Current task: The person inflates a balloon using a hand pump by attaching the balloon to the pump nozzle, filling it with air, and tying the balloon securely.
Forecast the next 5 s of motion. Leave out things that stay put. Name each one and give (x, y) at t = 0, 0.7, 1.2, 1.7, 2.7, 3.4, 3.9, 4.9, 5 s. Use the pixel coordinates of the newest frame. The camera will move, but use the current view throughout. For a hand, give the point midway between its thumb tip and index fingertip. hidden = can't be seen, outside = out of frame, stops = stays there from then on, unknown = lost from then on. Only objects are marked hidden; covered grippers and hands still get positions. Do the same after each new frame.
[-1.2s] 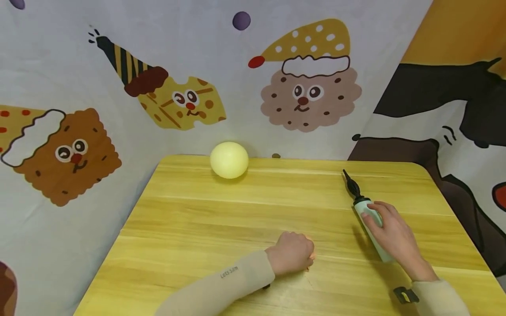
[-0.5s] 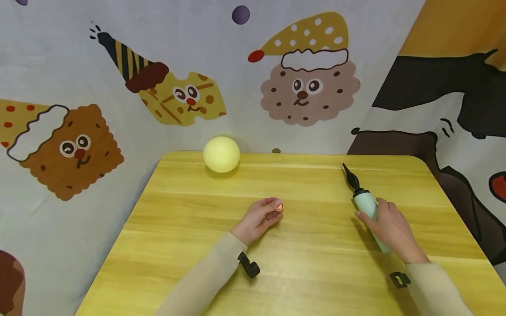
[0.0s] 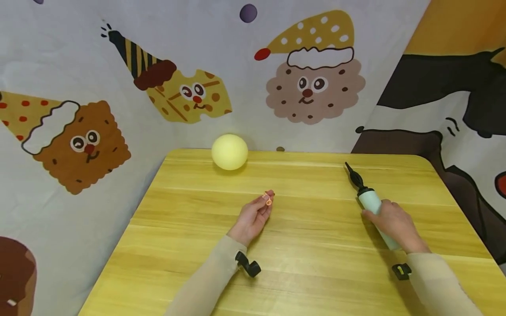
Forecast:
orange balloon: (268, 198) (263, 186) (261, 183) (262, 181) (268, 181) (267, 182) (269, 176) (260, 180) (258, 179)
mint green hand pump: (371, 205) (355, 203) (328, 220) (322, 228) (317, 223) (312, 222) (312, 217) (299, 219) (298, 219)
left hand: (270, 195) (264, 185) (261, 182) (261, 181) (269, 182) (269, 182) (270, 184) (272, 182) (269, 180)
right hand: (376, 214) (357, 204) (328, 221) (322, 231) (316, 228) (311, 226) (311, 220) (298, 223) (298, 222)

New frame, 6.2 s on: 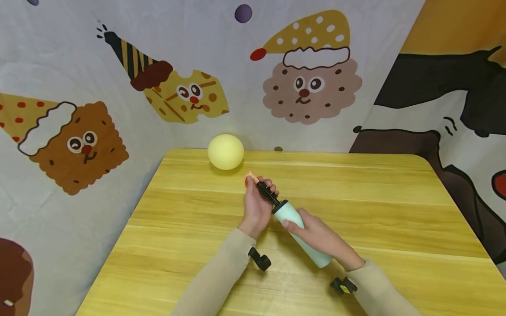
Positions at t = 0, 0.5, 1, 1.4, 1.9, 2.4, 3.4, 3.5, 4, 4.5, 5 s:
orange balloon: (250, 178) (248, 179) (230, 180) (232, 182) (202, 169) (195, 161) (197, 159) (192, 157) (207, 165) (202, 160) (198, 164)
mint green hand pump: (289, 217) (289, 217) (272, 210) (269, 213) (263, 217) (271, 218) (265, 217) (269, 221) (262, 218) (259, 214) (270, 227)
left hand: (258, 177) (260, 178) (242, 177) (242, 180) (225, 176) (215, 168) (216, 165) (215, 167) (228, 178) (221, 171) (217, 173)
right hand: (288, 221) (288, 220) (287, 226) (282, 231) (280, 234) (288, 237) (277, 231) (281, 237) (271, 232) (271, 231) (280, 240)

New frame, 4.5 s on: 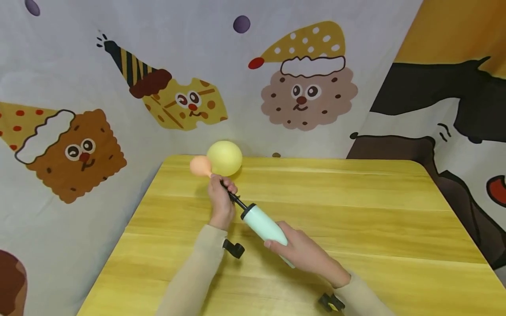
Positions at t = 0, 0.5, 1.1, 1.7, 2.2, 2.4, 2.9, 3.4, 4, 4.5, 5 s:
orange balloon: (200, 166) (196, 170) (207, 174) (189, 180) (210, 176) (206, 172) (190, 171) (207, 176) (188, 172) (176, 174) (206, 176)
mint green hand pump: (258, 220) (269, 233) (256, 223) (266, 240) (258, 223) (256, 221) (269, 236) (258, 222) (261, 227) (276, 232) (264, 223)
left hand: (219, 177) (215, 179) (225, 186) (210, 188) (232, 189) (226, 183) (210, 180) (229, 189) (211, 182) (202, 180) (231, 187)
right hand: (269, 237) (279, 247) (268, 238) (278, 253) (266, 237) (268, 236) (281, 250) (267, 233) (274, 242) (288, 245) (273, 235)

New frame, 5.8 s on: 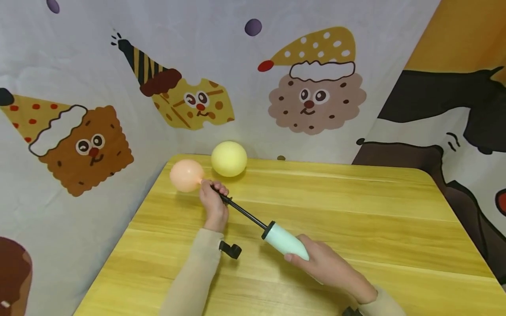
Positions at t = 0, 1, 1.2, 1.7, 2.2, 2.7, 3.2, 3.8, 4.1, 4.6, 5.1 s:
orange balloon: (187, 176) (213, 177) (205, 170) (193, 172) (209, 173) (205, 169) (194, 176) (210, 177) (209, 175) (193, 172) (211, 175)
mint green hand pump: (278, 238) (263, 226) (263, 225) (276, 239) (265, 227) (260, 223) (276, 237) (264, 226) (263, 224) (276, 236) (265, 228)
left hand: (212, 182) (237, 190) (229, 185) (213, 183) (231, 187) (225, 185) (213, 185) (233, 191) (230, 187) (216, 184) (234, 191)
right hand: (289, 250) (272, 238) (274, 238) (288, 253) (275, 241) (271, 238) (289, 250) (273, 238) (273, 238) (287, 249) (275, 241)

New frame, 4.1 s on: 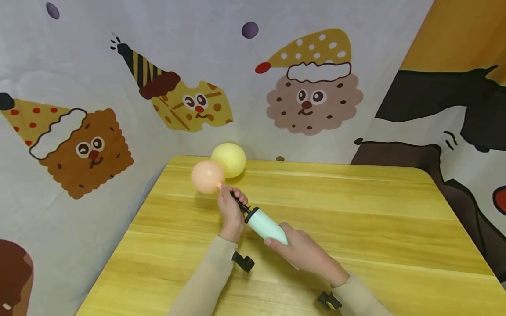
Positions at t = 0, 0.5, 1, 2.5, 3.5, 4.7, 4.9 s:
orange balloon: (208, 176) (192, 173) (210, 176) (206, 180) (190, 174) (186, 175) (191, 180)
mint green hand pump: (262, 224) (275, 236) (264, 228) (262, 228) (270, 236) (277, 241) (272, 241)
left hand: (228, 188) (215, 185) (233, 191) (228, 191) (215, 185) (212, 185) (217, 191)
right hand: (272, 238) (286, 249) (274, 241) (272, 239) (281, 246) (290, 252) (283, 252)

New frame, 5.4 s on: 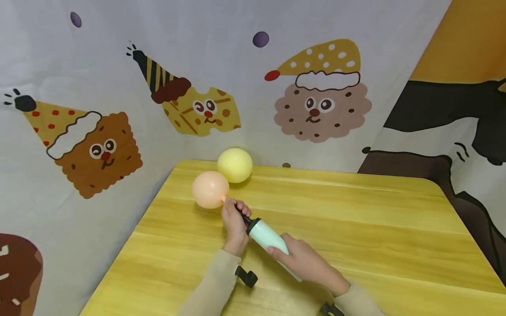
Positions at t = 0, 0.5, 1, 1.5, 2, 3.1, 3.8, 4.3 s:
orange balloon: (210, 190) (185, 184) (211, 187) (211, 184) (185, 187) (211, 189) (193, 186) (208, 189)
mint green hand pump: (263, 235) (283, 247) (273, 240) (264, 233) (280, 249) (263, 236) (276, 247) (264, 237)
left hand: (233, 201) (209, 191) (232, 200) (231, 197) (208, 193) (231, 201) (214, 195) (231, 201)
right hand: (273, 249) (297, 260) (284, 251) (276, 246) (294, 261) (275, 248) (288, 258) (274, 248)

